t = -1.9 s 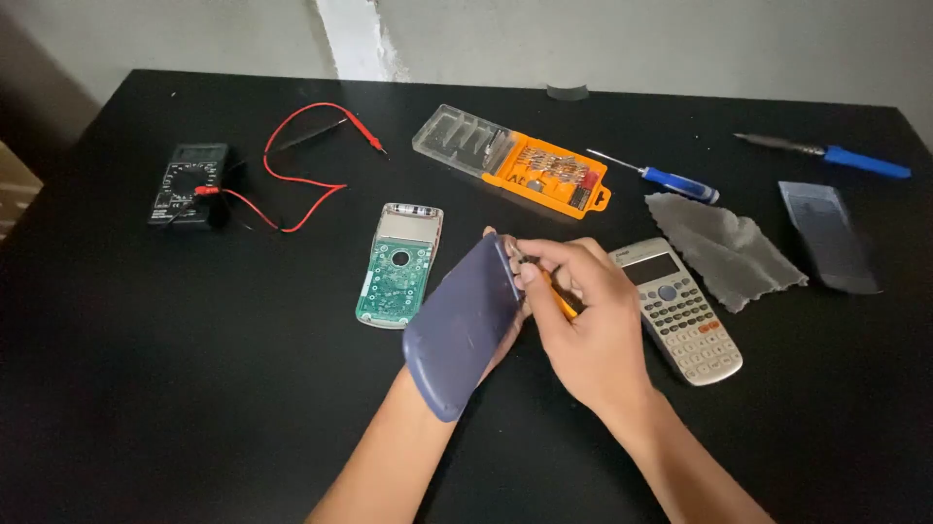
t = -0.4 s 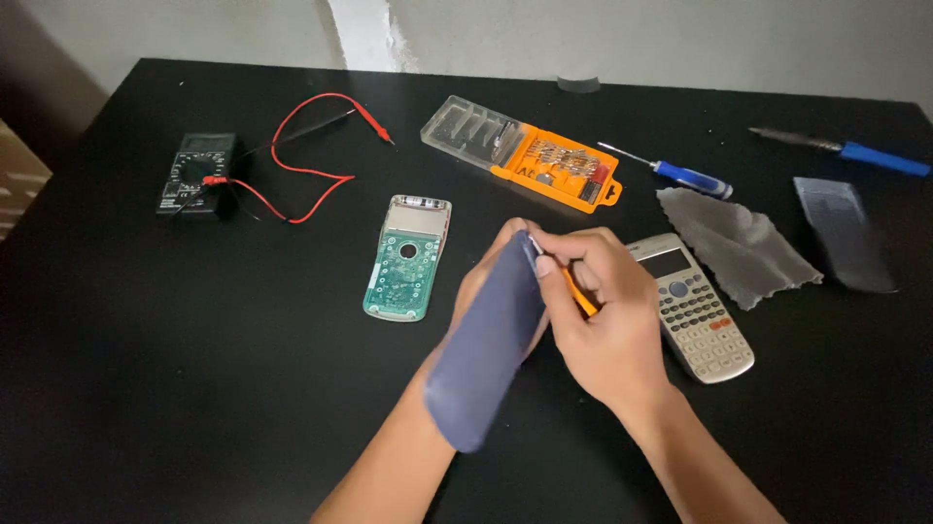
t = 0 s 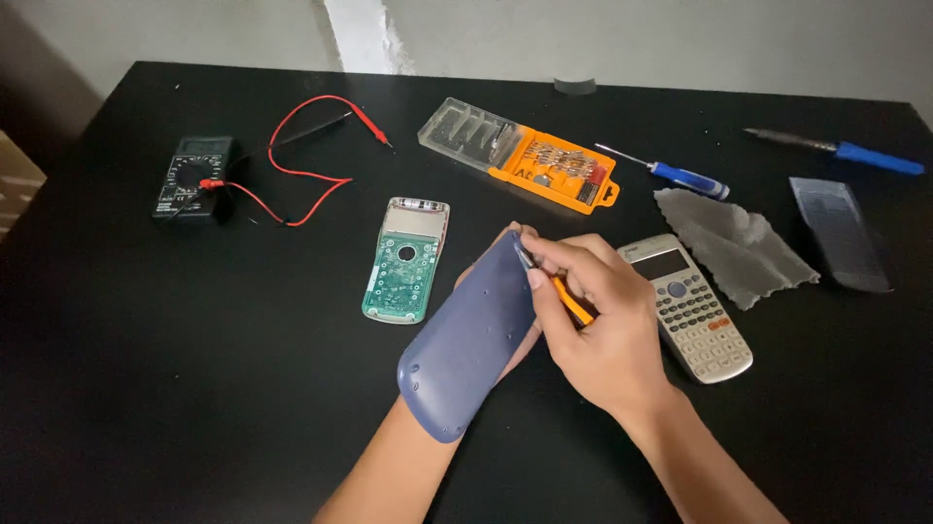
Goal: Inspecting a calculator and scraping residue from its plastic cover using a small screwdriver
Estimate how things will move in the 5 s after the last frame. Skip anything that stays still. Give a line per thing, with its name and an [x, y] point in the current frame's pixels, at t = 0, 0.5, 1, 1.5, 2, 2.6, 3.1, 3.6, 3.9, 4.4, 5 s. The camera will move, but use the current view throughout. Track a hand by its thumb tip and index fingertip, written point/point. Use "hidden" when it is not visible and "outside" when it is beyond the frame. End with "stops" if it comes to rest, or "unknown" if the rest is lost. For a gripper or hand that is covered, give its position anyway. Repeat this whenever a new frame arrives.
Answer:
blue plastic calculator back cover: [469, 338] [470, 340] [464, 339] [482, 340] [509, 290] [532, 227] [585, 193] [582, 196] [581, 200] [579, 200] [614, 182]
silver calculator body with green circuit board: [405, 261] [405, 261] [405, 261] [405, 261] [405, 261] [405, 261] [410, 257] [411, 254] [414, 251] [423, 244] [494, 264]
small orange screwdriver: [566, 295] [561, 299] [563, 299] [567, 295] hidden hidden [603, 288] stops
left hand: [525, 244]/[541, 245] [524, 241]/[538, 246] [512, 242]/[527, 252] [523, 239]/[536, 253] [418, 187]/[439, 213] [416, 182]/[440, 182] [440, 268]/[358, 205] [436, 274]/[372, 237] [441, 270]/[378, 231] [453, 251]/[388, 219] [531, 285]/[467, 236]
right hand: [543, 279]/[531, 243] [532, 276]/[521, 244] [532, 277]/[516, 243] [540, 271]/[531, 246] [559, 285]/[546, 271] [569, 253]/[553, 246] [620, 232]/[609, 211] [601, 226]/[602, 219] [593, 227]/[596, 236] [602, 229]/[602, 241] [643, 211]/[630, 191]

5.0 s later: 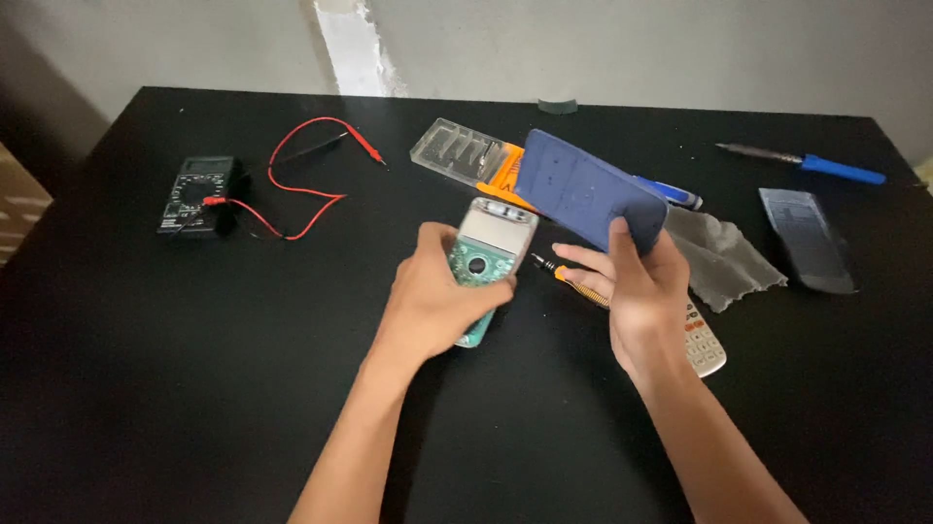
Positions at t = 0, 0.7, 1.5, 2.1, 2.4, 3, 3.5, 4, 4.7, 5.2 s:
blue plastic calculator back cover: [590, 192] [591, 192] [581, 190] [596, 187] [661, 164] [518, 229] [496, 236] [481, 227] [472, 237] [484, 238]
silver calculator body with green circuit board: [483, 268] [534, 276] [566, 301] [576, 328] [555, 300] [506, 261] hidden hidden hidden [478, 255]
left hand: [517, 285]/[458, 244] [559, 306]/[506, 251] [596, 341]/[553, 279] [554, 253]/[630, 311] [530, 246]/[605, 273] [461, 216]/[521, 201] [447, 211]/[507, 199] [437, 209]/[462, 174] [463, 227]/[464, 194] [416, 196]/[463, 176]
right hand: [616, 217]/[606, 200] [617, 217]/[602, 189] [632, 207]/[594, 210] [651, 208]/[604, 209] [699, 200]/[676, 174] [539, 282]/[505, 242] [503, 314]/[477, 257] [500, 318]/[483, 274] [509, 292]/[488, 272] [537, 288]/[518, 259]

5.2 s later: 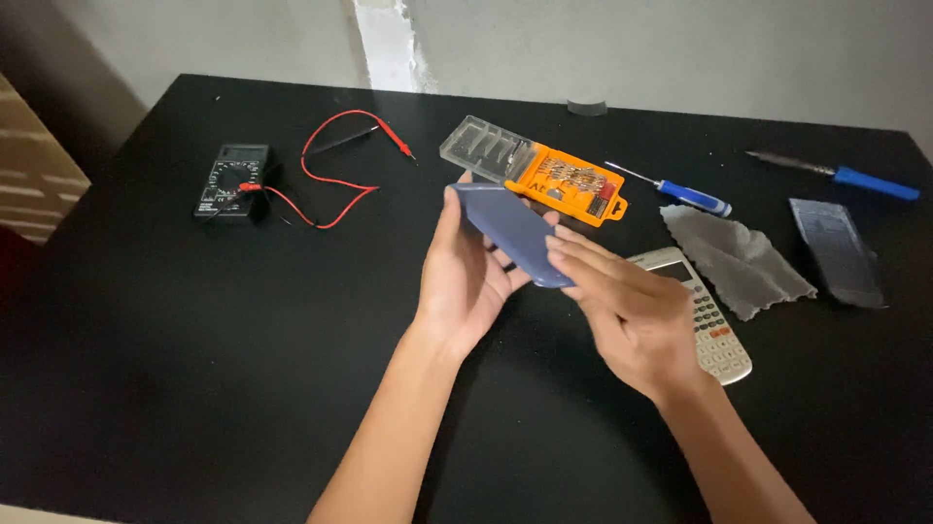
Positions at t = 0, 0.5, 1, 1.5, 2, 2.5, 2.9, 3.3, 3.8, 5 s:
blue plastic calculator back cover: [516, 234] [550, 205] [569, 184] [509, 279] hidden hidden hidden hidden [590, 319] hidden
silver calculator body with green circuit board: [510, 250] [547, 223] [557, 218] [512, 241] [506, 245] [501, 253] [517, 263] [518, 267] [551, 304] [565, 302]
left hand: [452, 190]/[496, 173] [468, 190]/[480, 160] [478, 195]/[484, 185] [464, 198]/[472, 198] [458, 206]/[469, 204] [503, 199]/[510, 183] [530, 213]/[538, 193] [529, 229]/[535, 201] [567, 278]/[561, 249] [549, 235]/[582, 230]
right hand: [568, 286]/[552, 256] [636, 266]/[625, 231] [647, 236]/[621, 208] [580, 270]/[553, 271] [561, 293]/[541, 269] [556, 292]/[529, 280] [569, 284]/[546, 278] [566, 287]/[550, 291] [605, 272]/[601, 235] [606, 251]/[596, 234]

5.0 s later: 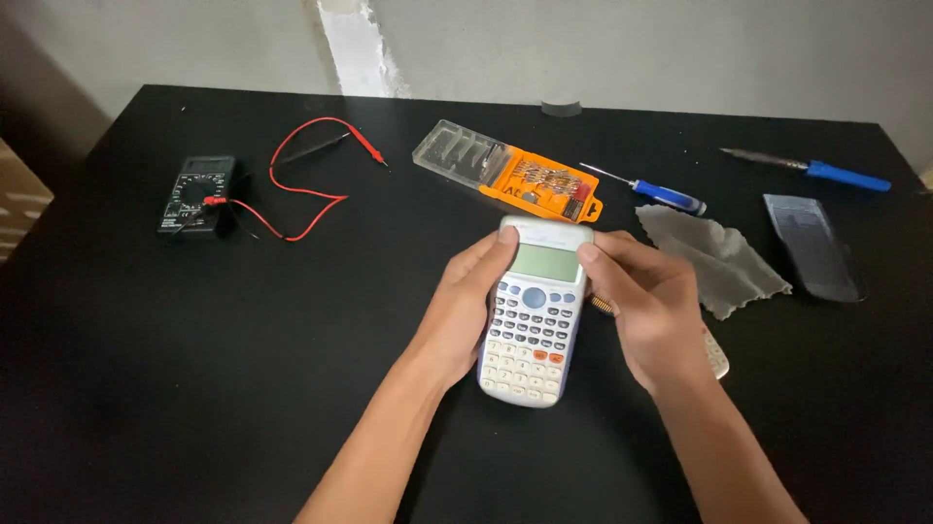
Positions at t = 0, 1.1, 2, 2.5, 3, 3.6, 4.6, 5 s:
silver calculator body with green circuit board: [534, 311] [508, 280] [492, 270] [490, 270] [481, 266] [482, 267] [513, 284] [500, 276]
left hand: [514, 243]/[550, 236] [473, 215]/[515, 205] [450, 206]/[508, 201] [446, 204]/[513, 201] [434, 196]/[509, 192] [436, 197]/[510, 195] [481, 220]/[522, 213] [463, 214]/[513, 211]
right hand: [573, 257]/[563, 240] [540, 268]/[563, 213] [510, 323]/[528, 217] [502, 325]/[525, 215] [516, 350]/[518, 218] [512, 343]/[521, 207] [524, 262]/[526, 231] [490, 328]/[551, 214]

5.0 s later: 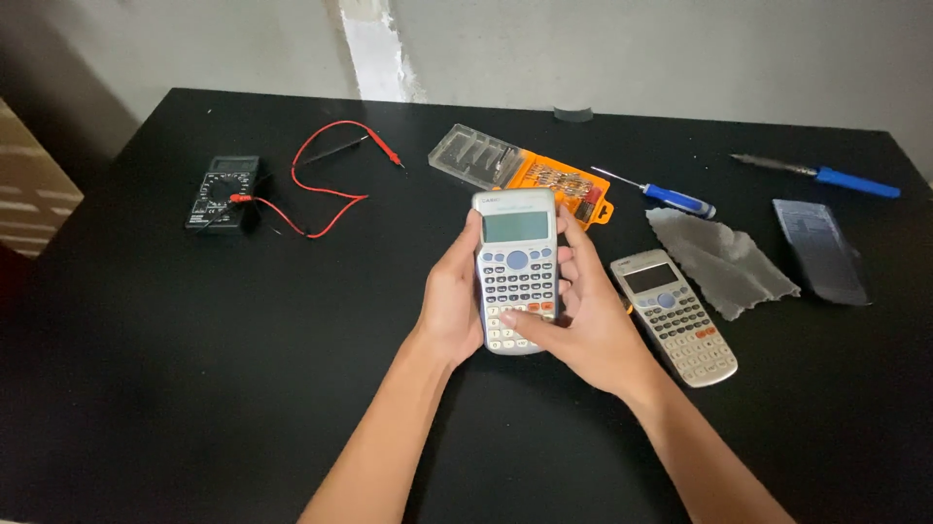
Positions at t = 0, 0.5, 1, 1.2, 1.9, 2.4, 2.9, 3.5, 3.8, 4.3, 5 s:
silver calculator body with green circuit board: [516, 271] [509, 268] [502, 263] [502, 259] [504, 259] [500, 262] [527, 273] [505, 262] stops
left hand: [483, 211]/[529, 209] [472, 206]/[523, 206] [461, 190]/[535, 192] [459, 190]/[534, 193] [456, 197]/[526, 195] [460, 195]/[527, 197] [496, 213]/[541, 208] [461, 203]/[517, 196] [465, 203]/[517, 199] [461, 194]/[525, 197] [462, 196]/[522, 190]
right hand: [507, 320]/[565, 214] [522, 339]/[563, 211] [518, 347]/[544, 228] [494, 337]/[540, 225] [488, 332]/[536, 230] [528, 297]/[532, 244] [509, 268]/[533, 239] [499, 316]/[523, 237] [507, 324]/[532, 231] [508, 337]/[532, 219] [524, 310]/[530, 223]

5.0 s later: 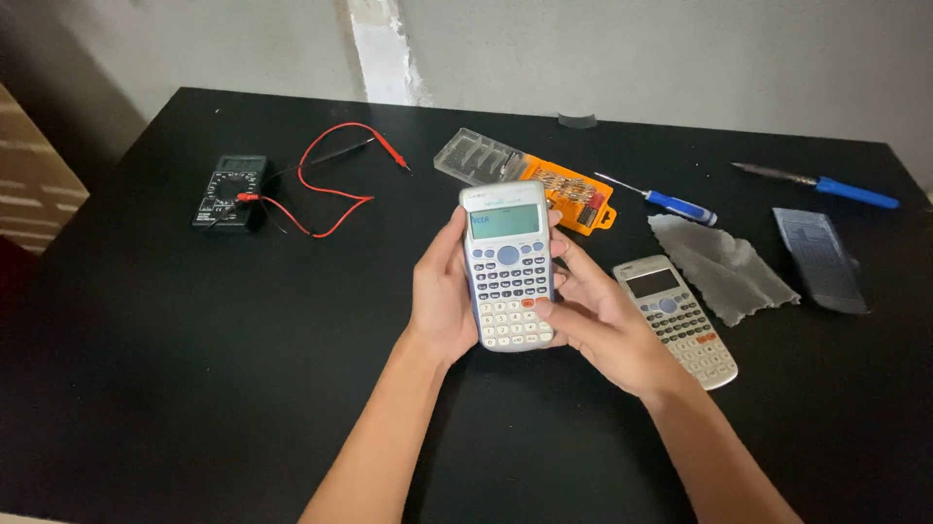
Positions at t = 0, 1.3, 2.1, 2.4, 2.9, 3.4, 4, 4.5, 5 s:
left hand: [473, 200]/[531, 195] [507, 236]/[520, 192] [466, 198]/[542, 197] [467, 210]/[525, 201] [458, 210]/[511, 202] [458, 198]/[528, 187] [499, 233]/[519, 183] [510, 234]/[526, 183] [508, 246]/[521, 195]
right hand: [531, 313]/[538, 228] [523, 311]/[539, 231] [496, 324]/[538, 231] [507, 314]/[541, 232] [502, 321]/[533, 231] [535, 290]/[525, 237] [535, 286]/[528, 234] [522, 299]/[528, 238] [503, 312]/[546, 235]

